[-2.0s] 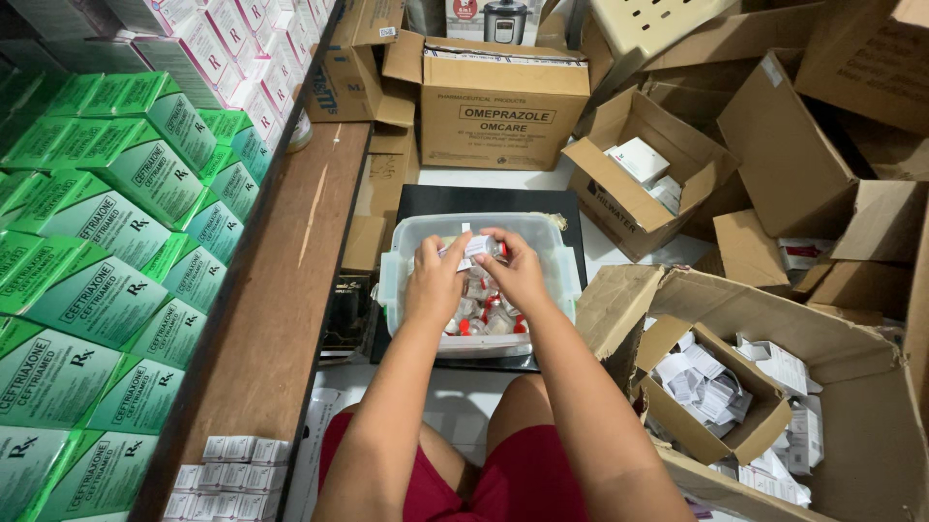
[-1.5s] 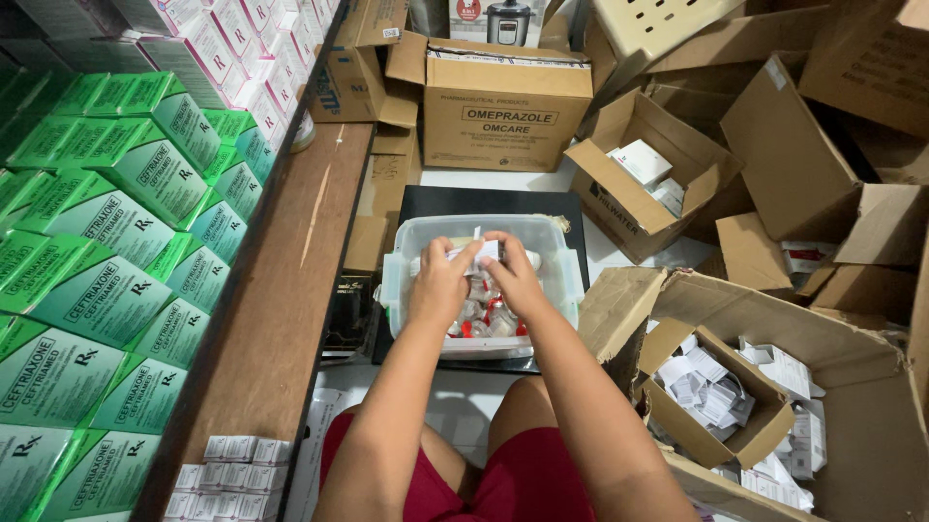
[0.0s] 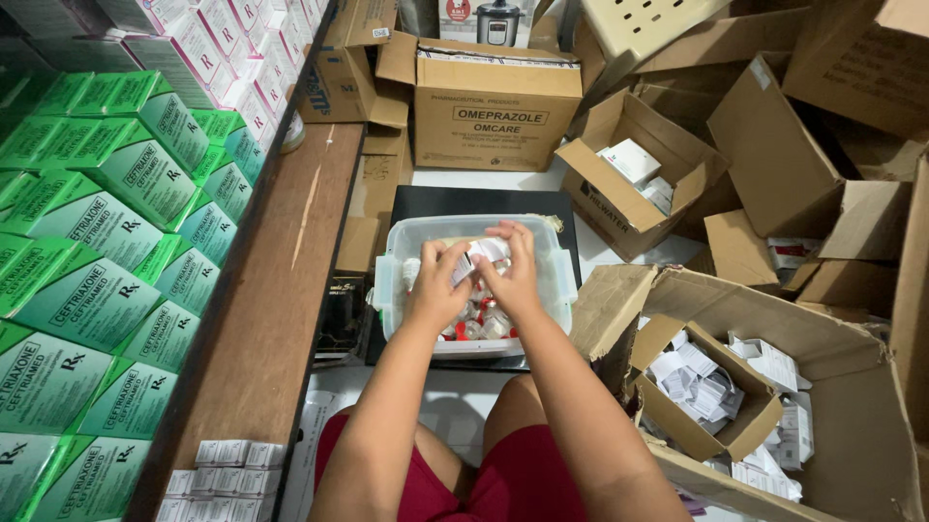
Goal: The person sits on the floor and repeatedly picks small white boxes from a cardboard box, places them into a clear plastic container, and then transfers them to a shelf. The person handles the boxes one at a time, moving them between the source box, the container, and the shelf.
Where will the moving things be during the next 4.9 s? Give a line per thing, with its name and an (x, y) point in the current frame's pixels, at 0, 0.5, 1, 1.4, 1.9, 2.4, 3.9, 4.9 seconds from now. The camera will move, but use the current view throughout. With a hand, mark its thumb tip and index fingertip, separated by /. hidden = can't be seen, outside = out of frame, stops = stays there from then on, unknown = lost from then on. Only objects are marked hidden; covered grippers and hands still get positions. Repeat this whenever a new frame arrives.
small white medicine box: (473, 258) (465, 259) (464, 259) (456, 252) (385, 238) hidden hidden hidden
left hand: (469, 277)/(465, 244) (468, 275)/(465, 240) (467, 273)/(464, 234) (459, 266)/(454, 232) (405, 258)/(366, 240) (176, 406)/(159, 412) (508, 303)/(498, 292) (509, 302)/(497, 269)
right hand: (477, 259)/(492, 231) (475, 257)/(477, 240) (477, 253)/(480, 248) (460, 271)/(460, 242) (472, 285)/(471, 270) (464, 279)/(469, 278) (688, 386)/(704, 365) (726, 375)/(737, 377)

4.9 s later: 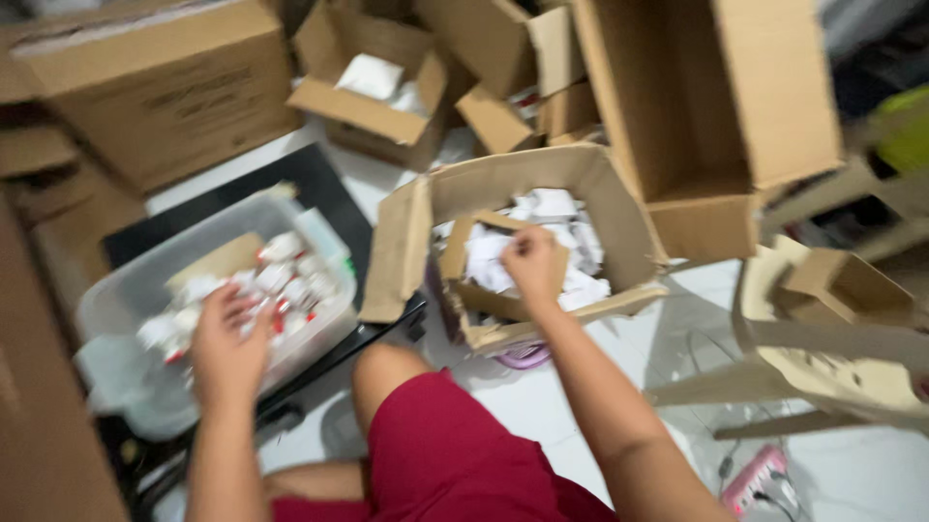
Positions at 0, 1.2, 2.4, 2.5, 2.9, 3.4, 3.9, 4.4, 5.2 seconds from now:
folded white paper leaflet: hidden hidden (190, 304) (179, 311) (183, 309) (218, 315) (208, 316) (217, 320) (238, 331)
right hand: (510, 248)/(517, 245) (271, 354)/(266, 311) (247, 323)/(246, 308) (257, 290)/(250, 275) (289, 306)/(284, 298) (245, 300)/(238, 287) (517, 203)/(520, 197) (508, 256)/(506, 248) (585, 249)/(605, 236)

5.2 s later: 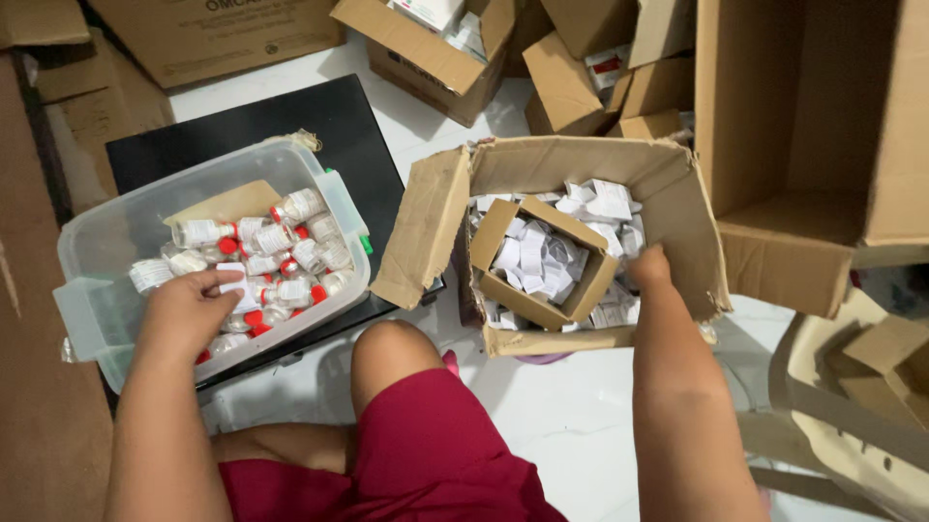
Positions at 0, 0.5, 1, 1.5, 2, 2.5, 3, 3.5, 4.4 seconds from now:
folded white paper leaflet: (238, 289) (255, 291) (221, 250) hidden hidden hidden hidden hidden hidden
small white medicine box: hidden (663, 211) (306, 185) (206, 234) (181, 237) (187, 240) (197, 248) (205, 243) (212, 242)
left hand: (239, 297)/(236, 277) (250, 296)/(253, 277) (211, 261)/(223, 238) (255, 255)/(202, 231) (183, 234)/(192, 223) (183, 232)/(206, 222) (165, 232)/(210, 222) (181, 235)/(221, 223) (177, 235)/(223, 220)
right hand: (625, 254)/(651, 244) (658, 228)/(667, 226) (322, 198)/(323, 176) (234, 266)/(212, 221) (245, 275)/(236, 228) (233, 277)/(229, 247) (230, 297)/(235, 264) (239, 274)/(239, 256) (252, 259)/(252, 241)

